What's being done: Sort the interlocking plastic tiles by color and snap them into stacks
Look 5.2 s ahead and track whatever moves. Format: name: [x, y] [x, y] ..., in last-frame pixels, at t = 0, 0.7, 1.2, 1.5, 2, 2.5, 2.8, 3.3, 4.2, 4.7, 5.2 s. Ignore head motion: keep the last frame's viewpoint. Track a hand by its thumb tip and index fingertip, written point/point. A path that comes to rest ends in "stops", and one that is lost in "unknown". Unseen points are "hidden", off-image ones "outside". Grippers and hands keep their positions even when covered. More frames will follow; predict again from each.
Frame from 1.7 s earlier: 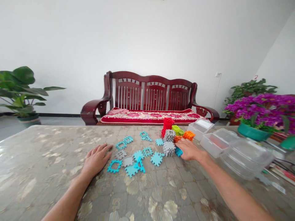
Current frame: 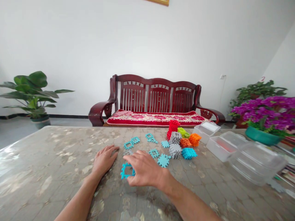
blue square frame tile: [127, 171] [189, 151] stops
teal round-hole tile: [149, 136] [149, 136] [149, 136] [149, 136] [149, 136] [149, 136] [149, 136] [149, 136] [149, 136] [144, 139] [162, 140]
right hand: [128, 178]/[125, 161] [194, 154]/[187, 140] [190, 156]/[193, 145] [185, 155]/[194, 143] [185, 154]/[190, 144] [190, 155]/[191, 143] [173, 156]/[168, 146] [151, 159]/[143, 152] [149, 138]/[150, 133] [145, 141]/[145, 141] [167, 135]/[162, 135]

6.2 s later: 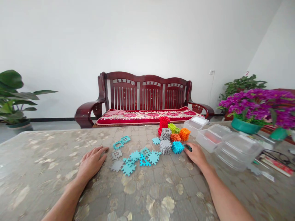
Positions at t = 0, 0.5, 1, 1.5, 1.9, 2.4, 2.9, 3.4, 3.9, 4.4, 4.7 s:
teal square frame tile: [118, 145] [118, 145] [118, 145] [121, 146] [124, 146] stops
solid teal square tile: [156, 141] [156, 141] [156, 141] [156, 141] [156, 141] [156, 141] [156, 144] [150, 146] stops
solid teal square tile: [154, 157] [154, 157] [154, 157] [154, 157] [154, 157] [154, 157] [150, 156] [146, 155] stops
left hand: [105, 154]/[107, 149] [105, 154]/[108, 149] [107, 153]/[109, 147] [124, 143]/[125, 139] [146, 147]/[145, 139] [158, 155]/[155, 142] [159, 157]/[157, 142] [148, 149]/[148, 144] [132, 152]/[127, 145] [110, 155]/[106, 149] [111, 155]/[108, 149]
right hand: [185, 148]/[184, 144] [185, 146]/[184, 144] [191, 144]/[188, 142] [194, 145]/[192, 142] [195, 145]/[192, 142] [195, 146]/[192, 143] [195, 146]/[192, 142] [196, 145]/[193, 142] [191, 145]/[186, 142] [152, 155]/[146, 152] [135, 146]/[129, 141]

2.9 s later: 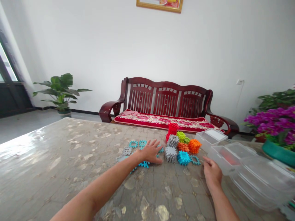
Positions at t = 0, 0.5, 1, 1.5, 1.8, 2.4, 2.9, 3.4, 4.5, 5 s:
teal square frame tile: [133, 144] [133, 144] [133, 144] [133, 144] [133, 144] [139, 139] [141, 144] [174, 140] [200, 158] [197, 160]
solid teal square tile: [161, 149] [155, 150] stops
left hand: [162, 163]/[163, 147] [153, 152]/[153, 147] [138, 151]/[134, 143] [118, 149]/[117, 143] [119, 150]/[118, 144] stops
right hand: [206, 162]/[202, 158] [206, 161]/[203, 157] [200, 159]/[194, 154] [155, 159]/[150, 154] [141, 147]/[137, 140] [143, 137]/[140, 137] [142, 148]/[141, 142] [173, 141]/[178, 133] [197, 158]/[203, 150] [196, 160]/[198, 156]

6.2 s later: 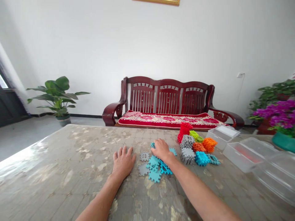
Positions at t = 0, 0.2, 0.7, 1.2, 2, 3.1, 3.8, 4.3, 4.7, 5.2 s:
teal perforated tile: [153, 145] [158, 141] [158, 142] [187, 136] [211, 156] [213, 159] [213, 159] [213, 159] hidden hidden
teal window tile: [160, 153] [160, 153] [160, 153] [160, 153] [160, 153] [160, 153] [156, 150] [156, 149] [191, 143] [212, 156]
right hand: [153, 148]/[154, 145] [159, 142]/[158, 143] [162, 145]/[161, 141] [188, 140]/[194, 131] [210, 157]/[217, 150] [175, 157]/[170, 151] [159, 152]/[159, 142] [158, 151]/[157, 142] [191, 145]/[192, 136] [211, 155]/[212, 148]

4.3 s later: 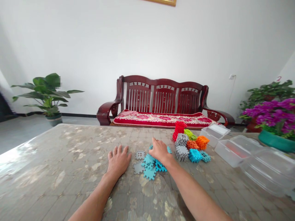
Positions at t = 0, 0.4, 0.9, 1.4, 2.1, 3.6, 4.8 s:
teal window tile: [152, 147] [185, 141] [205, 153] [206, 155] [206, 155] hidden hidden
solid teal square tile: [169, 150] [169, 150] [169, 150] [169, 150] [164, 148] [211, 155] [207, 154]
right hand: [153, 149]/[153, 140] [185, 143]/[186, 134] [204, 152]/[205, 145] [181, 148]/[178, 144] [158, 144]/[161, 139] [187, 150]/[182, 146] [207, 157]/[209, 148]

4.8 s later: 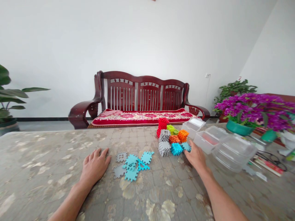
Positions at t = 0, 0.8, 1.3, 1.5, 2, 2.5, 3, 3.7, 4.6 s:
solid teal square tile: [186, 146] [178, 147] [187, 145] [186, 146] [185, 146] [185, 146] [185, 146] [185, 146] hidden
solid teal square tile: [147, 157] [147, 157] [147, 157] [147, 157] [147, 157] [147, 157] [146, 157] [140, 159] [186, 143]
right hand: [186, 149]/[189, 140] [177, 149]/[178, 143] [187, 148]/[188, 143] [185, 150]/[188, 142] [185, 151]/[188, 142] [161, 158]/[155, 150] [150, 161]/[146, 148] [146, 165]/[139, 150] [185, 142]/[186, 139]

